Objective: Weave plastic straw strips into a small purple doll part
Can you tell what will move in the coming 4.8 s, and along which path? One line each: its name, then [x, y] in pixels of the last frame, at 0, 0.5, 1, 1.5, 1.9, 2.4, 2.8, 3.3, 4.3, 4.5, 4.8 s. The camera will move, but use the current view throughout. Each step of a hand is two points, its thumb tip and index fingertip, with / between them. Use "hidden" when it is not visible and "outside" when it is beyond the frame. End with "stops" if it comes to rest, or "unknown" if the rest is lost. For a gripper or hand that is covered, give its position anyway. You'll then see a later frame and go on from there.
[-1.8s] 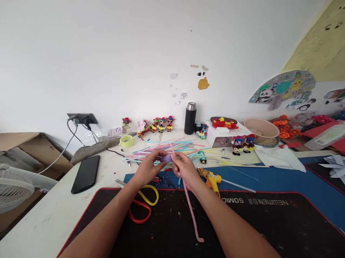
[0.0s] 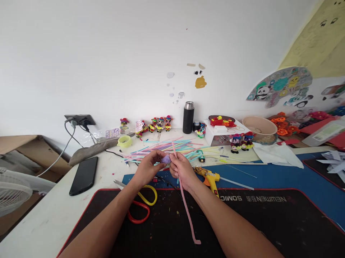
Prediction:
left hand: [167, 164]/[165, 157] [167, 162]/[165, 156] [166, 163]/[165, 157] [166, 164]/[166, 158] [169, 164]/[165, 156] [169, 162]/[168, 148] [170, 161]/[169, 154] [165, 160]/[166, 152] [168, 163]/[170, 155] [167, 163]/[169, 156] [167, 160]/[165, 153]

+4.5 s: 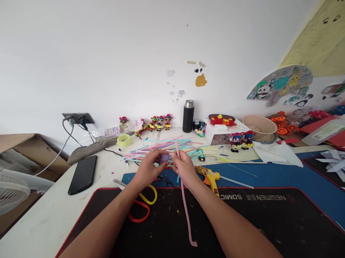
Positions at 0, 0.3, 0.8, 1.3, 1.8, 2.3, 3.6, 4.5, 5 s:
left hand: [167, 162]/[169, 154] [167, 159]/[165, 152] [166, 156]/[165, 148] [166, 156]/[166, 149] [169, 163]/[169, 150] [166, 163]/[168, 146] [170, 161]/[167, 169] [171, 157]/[169, 166] [170, 159]/[166, 166]
right hand: [170, 152]/[174, 156] [173, 149]/[177, 155] [169, 152]/[176, 160] [166, 156]/[166, 151] [165, 157]/[166, 152] [166, 154]/[164, 153] [164, 156]/[165, 156] [166, 154]/[166, 153] [166, 153]/[166, 155]

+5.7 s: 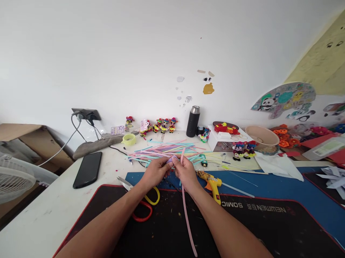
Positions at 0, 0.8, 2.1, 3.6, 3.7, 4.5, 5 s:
left hand: [175, 162]/[171, 169] [175, 158]/[174, 166] [175, 157]/[174, 166] [170, 153]/[169, 167] [170, 153]/[171, 168] [171, 156]/[171, 159] [173, 157]/[175, 155]

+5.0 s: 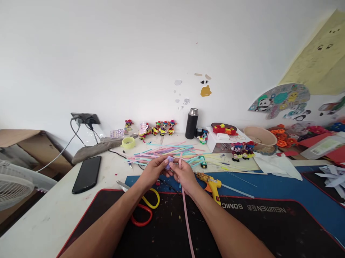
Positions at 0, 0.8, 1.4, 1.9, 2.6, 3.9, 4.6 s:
left hand: [172, 160]/[175, 158] [174, 162]/[176, 156] [174, 165]/[176, 157] [175, 165]/[176, 157] [174, 176]/[177, 154] [171, 173]/[176, 158] [172, 173]/[177, 159]

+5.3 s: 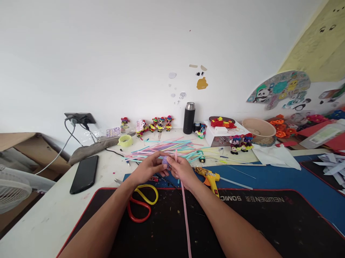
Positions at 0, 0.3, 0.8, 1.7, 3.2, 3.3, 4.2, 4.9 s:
small purple doll part: [165, 162] [164, 157] [165, 157] [165, 158] [160, 154] [162, 155] [160, 163] [161, 162]
left hand: [170, 166]/[170, 157] [167, 160]/[169, 151] [169, 161]/[170, 153] [169, 161]/[170, 155] [158, 150]/[160, 148] [160, 152]/[162, 150] [159, 163]/[162, 161] [160, 163]/[161, 158]
right hand: [166, 156]/[167, 162] [166, 156]/[166, 160] [165, 158]/[166, 159] [167, 156]/[168, 162] [163, 159]/[163, 156] [161, 162]/[162, 156] [162, 166]/[168, 172] [163, 165]/[170, 170]

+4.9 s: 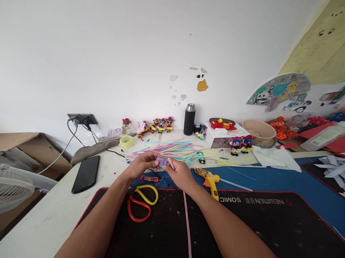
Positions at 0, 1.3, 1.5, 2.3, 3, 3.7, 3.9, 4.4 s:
small purple doll part: [162, 163] [164, 159] [164, 159] [163, 156] [159, 154] [163, 156] [163, 156] [165, 158]
left hand: [160, 163]/[161, 159] [168, 169]/[169, 151] [167, 166]/[169, 151] [166, 161]/[167, 148] [161, 159]/[164, 145] [162, 161]/[170, 149] [163, 160]/[169, 148] [166, 164]/[170, 150]
right hand: [164, 166]/[170, 171] [165, 158]/[167, 163] [165, 158]/[168, 163] [165, 159]/[165, 162] [167, 156]/[166, 163] [164, 160]/[168, 162] [164, 161]/[168, 163] [170, 152]/[172, 160]

